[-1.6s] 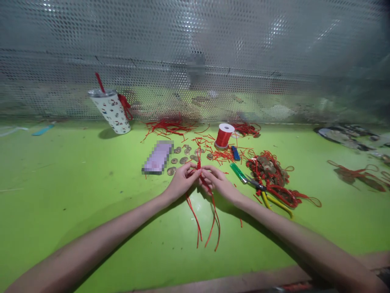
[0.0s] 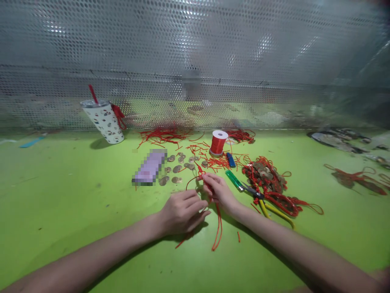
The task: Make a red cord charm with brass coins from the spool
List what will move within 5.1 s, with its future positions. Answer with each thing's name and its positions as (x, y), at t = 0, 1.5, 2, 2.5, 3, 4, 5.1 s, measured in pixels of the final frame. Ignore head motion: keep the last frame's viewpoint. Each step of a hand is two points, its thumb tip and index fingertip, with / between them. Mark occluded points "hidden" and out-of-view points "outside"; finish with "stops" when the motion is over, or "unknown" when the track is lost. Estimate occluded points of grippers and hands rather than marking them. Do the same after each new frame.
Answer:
knotted red cord charm: (201, 173) (193, 177) (197, 178) (196, 179) (197, 179) (194, 179) (199, 178)
left hand: (206, 208)/(205, 209) (198, 181)/(196, 184) (201, 184)/(196, 188) (200, 185)/(197, 186) (199, 183)/(197, 186) (198, 184)/(195, 186) (197, 180)/(195, 180)
right hand: (201, 175)/(202, 184) (202, 180)/(200, 171) (200, 182)/(203, 169) (199, 184)/(203, 171) (199, 187)/(199, 186) (219, 170)/(217, 166) (200, 182)/(200, 187)

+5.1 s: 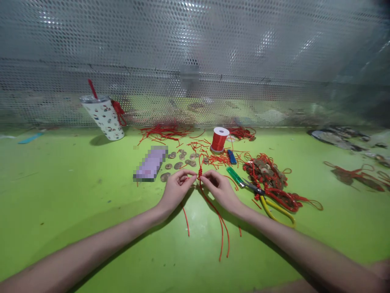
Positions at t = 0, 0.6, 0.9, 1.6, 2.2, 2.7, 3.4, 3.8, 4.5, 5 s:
knotted red cord charm: (200, 174) (203, 174) (199, 175) (198, 176) (198, 174) (198, 173) (202, 175) (209, 170) (208, 168) (197, 172)
left hand: (198, 177)/(196, 176) (199, 180)/(199, 169) (204, 183)/(201, 181) (203, 181)/(197, 183) (199, 177)/(198, 179) (200, 176)/(199, 179) (201, 178)/(198, 182) (210, 210)/(211, 214) (212, 212)/(210, 213) (197, 176)/(201, 174)
right hand: (201, 178)/(201, 183) (203, 175)/(204, 182) (201, 178)/(202, 184) (202, 180)/(202, 182) (203, 177)/(204, 180) (205, 175)/(207, 179) (200, 179)/(202, 184) (207, 169)/(210, 175) (206, 168)/(209, 176) (196, 178)/(196, 177)

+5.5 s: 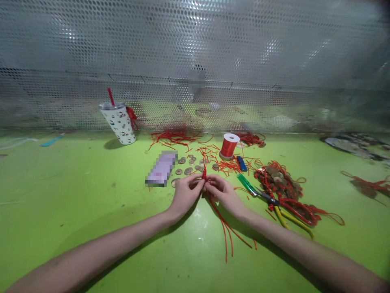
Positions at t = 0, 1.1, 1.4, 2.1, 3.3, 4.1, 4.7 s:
left hand: (207, 181)/(209, 177) (207, 183)/(206, 183) (207, 185)/(205, 183) (212, 186)/(211, 184) (209, 182)/(207, 181) (209, 181)/(206, 183) (209, 185)/(208, 186)
right hand: (204, 185)/(203, 181) (209, 185)/(210, 182) (209, 186)/(209, 183) (210, 183)/(211, 181) (210, 185)/(210, 180) (211, 186)/(212, 187) (211, 187)/(210, 188)

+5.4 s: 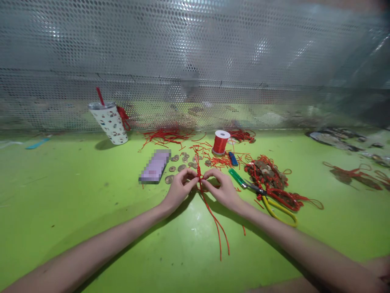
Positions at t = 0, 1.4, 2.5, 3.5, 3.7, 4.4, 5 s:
knotted red cord charm: (199, 173) (201, 175) (203, 173) (203, 172) (204, 172) (208, 170) (203, 175)
left hand: (200, 178)/(197, 179) (202, 181)/(202, 182) (201, 178)/(202, 177) (201, 176)/(200, 178) (202, 178)/(199, 177) (189, 193)/(187, 203) (204, 186)/(203, 180)
right hand: (202, 180)/(203, 182) (201, 178)/(203, 184) (204, 177)/(204, 181) (201, 179)/(201, 181) (202, 178)/(203, 181) (206, 173)/(207, 177) (204, 179)/(206, 185)

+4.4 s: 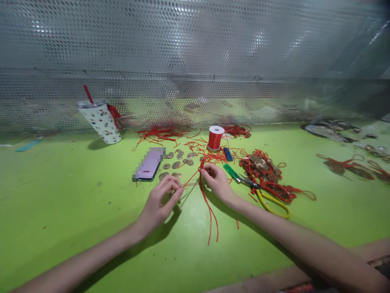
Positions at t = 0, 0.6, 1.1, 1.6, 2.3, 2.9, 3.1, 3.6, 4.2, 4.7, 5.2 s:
knotted red cord charm: (202, 166) (197, 171) (197, 170) (195, 169) (196, 168) (193, 163) (192, 163) (201, 165) (195, 160) (202, 158) (204, 164)
left hand: (182, 190)/(180, 200) (198, 183)/(197, 177) (198, 176)/(197, 179) (200, 170)/(196, 176) (200, 174)/(197, 175) (197, 168)/(194, 171) (195, 167)/(194, 170) (196, 176)/(197, 178) (198, 145)/(199, 158) (198, 173)/(201, 178) (196, 201)/(201, 206)
right hand: (200, 169)/(201, 174) (197, 175)/(200, 182) (198, 175)/(198, 177) (199, 174)/(198, 176) (201, 169)/(203, 172) (199, 175)/(201, 179) (199, 177)/(201, 184) (197, 165)/(198, 169) (193, 154)/(193, 157) (201, 150)/(202, 154) (201, 157)/(203, 161)

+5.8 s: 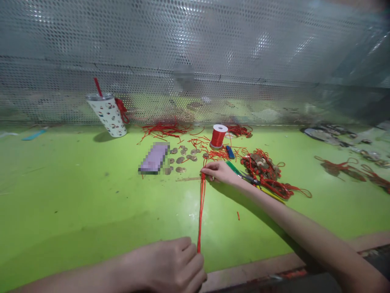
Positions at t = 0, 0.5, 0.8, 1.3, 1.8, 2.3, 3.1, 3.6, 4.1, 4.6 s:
knotted red cord charm: (203, 175) (203, 180) (203, 178) (204, 176) (205, 174) (203, 175) (203, 178) (198, 181) stops
left hand: (204, 275)/(194, 278) (208, 217)/(201, 223) (205, 175)/(206, 177) (207, 181)/(208, 189) (207, 180)/(207, 187) (205, 179)/(203, 189) (207, 217)/(201, 231) (212, 285)/(198, 266) (200, 204)/(205, 186) (203, 211)/(203, 184)
right hand: (200, 171)/(204, 177) (201, 174)/(203, 179) (201, 171)/(203, 178) (203, 165)/(204, 175) (209, 161)/(202, 170) (205, 167)/(204, 178) (201, 172)/(202, 174) (196, 175)/(196, 177) (196, 172)/(197, 175) (199, 166)/(199, 159)

